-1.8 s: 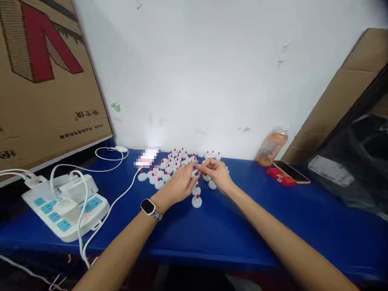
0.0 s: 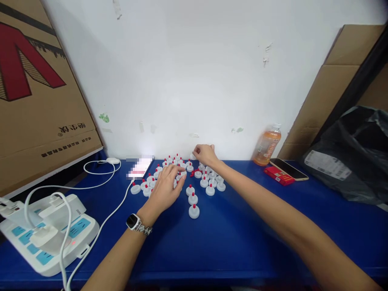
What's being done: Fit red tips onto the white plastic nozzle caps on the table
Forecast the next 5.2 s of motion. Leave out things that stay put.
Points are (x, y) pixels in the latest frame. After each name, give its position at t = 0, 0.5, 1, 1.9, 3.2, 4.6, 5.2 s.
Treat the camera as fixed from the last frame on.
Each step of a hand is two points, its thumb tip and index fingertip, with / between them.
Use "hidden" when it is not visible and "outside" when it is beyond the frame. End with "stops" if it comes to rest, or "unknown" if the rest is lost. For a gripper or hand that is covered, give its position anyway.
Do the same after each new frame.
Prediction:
white nozzle cap: (193, 156) (182, 176) (184, 176) (187, 176) (201, 159) hidden hidden
left hand: (185, 175)/(187, 173) (186, 179)/(186, 175) (187, 180)/(187, 176) (191, 181)/(191, 169) (194, 181)/(190, 169) (182, 176)/(181, 168) (181, 178)/(180, 172)
right hand: (195, 152)/(195, 155) (198, 172)/(197, 173) (192, 175)/(194, 176) (190, 168)/(192, 171) (200, 154)/(204, 157) (186, 164)/(185, 168) (187, 176)/(186, 178)

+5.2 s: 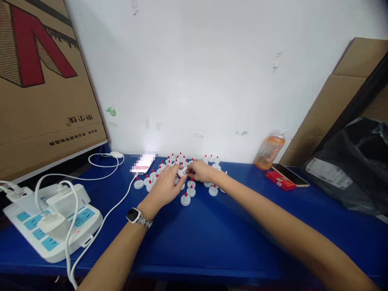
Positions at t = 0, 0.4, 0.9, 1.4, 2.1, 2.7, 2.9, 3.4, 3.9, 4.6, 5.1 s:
white nozzle cap: (182, 172) (184, 174) (186, 176) (189, 177) (191, 176) (200, 161) (199, 164) (199, 164) hidden hidden hidden
white nozzle cap: hidden hidden hidden hidden hidden hidden (206, 163) (204, 159) (184, 171) (187, 173) (189, 175)
left hand: (186, 176)/(184, 170) (188, 178)/(186, 172) (190, 180)/(188, 175) (193, 181)/(192, 175) (196, 181)/(196, 172) (195, 184)/(193, 184) (196, 184)/(194, 186) (193, 178)/(193, 177) (188, 175)/(187, 170) (190, 177)/(190, 174) (193, 179)/(191, 175)
right hand: (190, 175)/(189, 176) (197, 170)/(196, 171) (199, 174)/(201, 176) (195, 169)/(196, 168) (195, 172)/(198, 176) (201, 159)/(198, 158) (201, 157)/(200, 156) (206, 157)/(204, 158) (195, 175)/(195, 177) (202, 182)/(200, 179) (198, 181)/(200, 179)

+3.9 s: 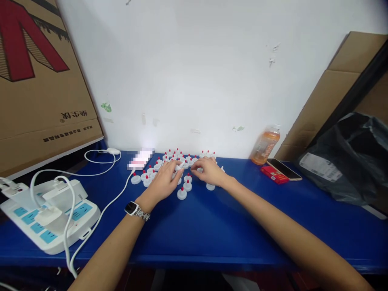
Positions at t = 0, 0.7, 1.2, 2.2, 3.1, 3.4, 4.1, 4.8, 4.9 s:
white nozzle cap: (180, 167) (183, 168) (184, 170) (190, 170) (189, 168) hidden hidden hidden hidden
left hand: (183, 170)/(183, 166) (186, 172)/(186, 169) (188, 173)/(187, 170) (193, 175)/(195, 168) (183, 166)/(183, 167) (186, 170)/(186, 172) (204, 161)/(203, 164) (191, 167)/(190, 166) (191, 168)/(188, 168)
right hand: (191, 170)/(191, 172) (198, 176)/(196, 174) (194, 176)/(196, 174) (195, 164)/(198, 168) (188, 164)/(189, 166) (194, 159)/(193, 159) (206, 162)/(206, 160) (201, 159)/(201, 161) (202, 164)/(203, 165)

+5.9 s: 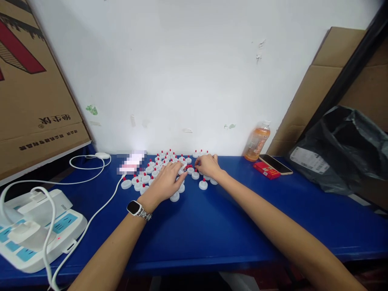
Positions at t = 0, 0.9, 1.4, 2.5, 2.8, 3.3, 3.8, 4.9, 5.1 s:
white nozzle cap: hidden hidden hidden (192, 169) (191, 161) (178, 164) (179, 168) stops
small red tip: (196, 166) (189, 166) (184, 158) hidden hidden hidden hidden hidden hidden
left hand: (187, 173)/(185, 173) (191, 177)/(192, 172) (189, 172)/(184, 155) (201, 170)/(200, 166) (195, 165)/(195, 164) (183, 166)/(180, 171) (184, 169)/(181, 173) (181, 169)/(180, 166) (183, 170)/(181, 168)
right hand: (197, 167)/(197, 166) (191, 167)/(192, 169) (186, 156)/(187, 159) (206, 169)/(207, 171) (198, 153)/(195, 156) (197, 167)/(196, 168) (194, 164)/(194, 167) (185, 188)/(186, 186) (187, 182)/(187, 184)

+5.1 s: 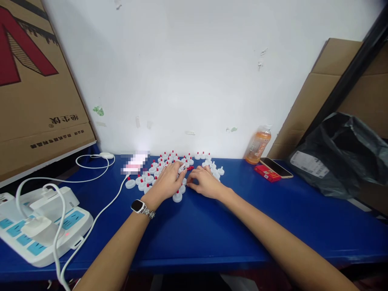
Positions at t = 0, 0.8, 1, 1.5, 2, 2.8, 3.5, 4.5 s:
white nozzle cap: (181, 169) (190, 170) (190, 165) (199, 161) (199, 161) hidden hidden hidden
white nozzle cap: hidden hidden hidden hidden (205, 160) (183, 169) (192, 174) (197, 161)
left hand: (186, 171)/(185, 168) (194, 175)/(194, 170) (195, 173)/(192, 158) (191, 173)/(191, 166) (192, 172)/(193, 166) (187, 172)/(186, 171) (196, 178)/(197, 173) (190, 174)/(191, 165)
right hand: (190, 183)/(190, 185) (193, 165)/(196, 170) (193, 162)/(195, 166) (199, 157)/(199, 157) (205, 157)/(204, 159) (193, 168)/(192, 168) (196, 170)/(197, 170) (198, 160)/(195, 160)

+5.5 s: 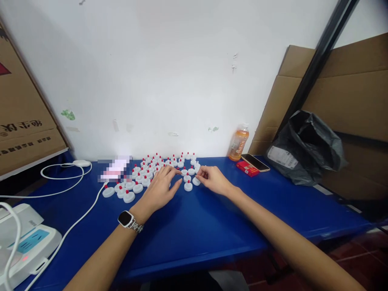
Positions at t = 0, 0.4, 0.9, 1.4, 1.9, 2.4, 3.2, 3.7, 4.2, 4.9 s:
white nozzle cap: (196, 180) (169, 166) (166, 172) (171, 176) (174, 170) (178, 164) hidden hidden hidden hidden
white nozzle cap: hidden hidden hidden hidden hidden hidden (194, 161) (174, 169) (162, 177) (165, 179)
left hand: (182, 179)/(184, 175) (171, 174)/(169, 176) (170, 176)/(169, 175) (175, 179)/(174, 176) (179, 179)/(171, 158) (171, 176)/(171, 169) (177, 178)/(177, 173) (178, 176)/(176, 163) (169, 176)/(169, 168) (174, 178)/(168, 187)
right hand: (197, 177)/(198, 180) (175, 161)/(175, 164) (179, 168)/(179, 169) (172, 171)/(173, 173) (177, 164)/(178, 167) (180, 162)/(177, 163) (193, 156)/(194, 158) (179, 165)/(178, 166) (176, 168)/(177, 167) (172, 162)/(173, 162)

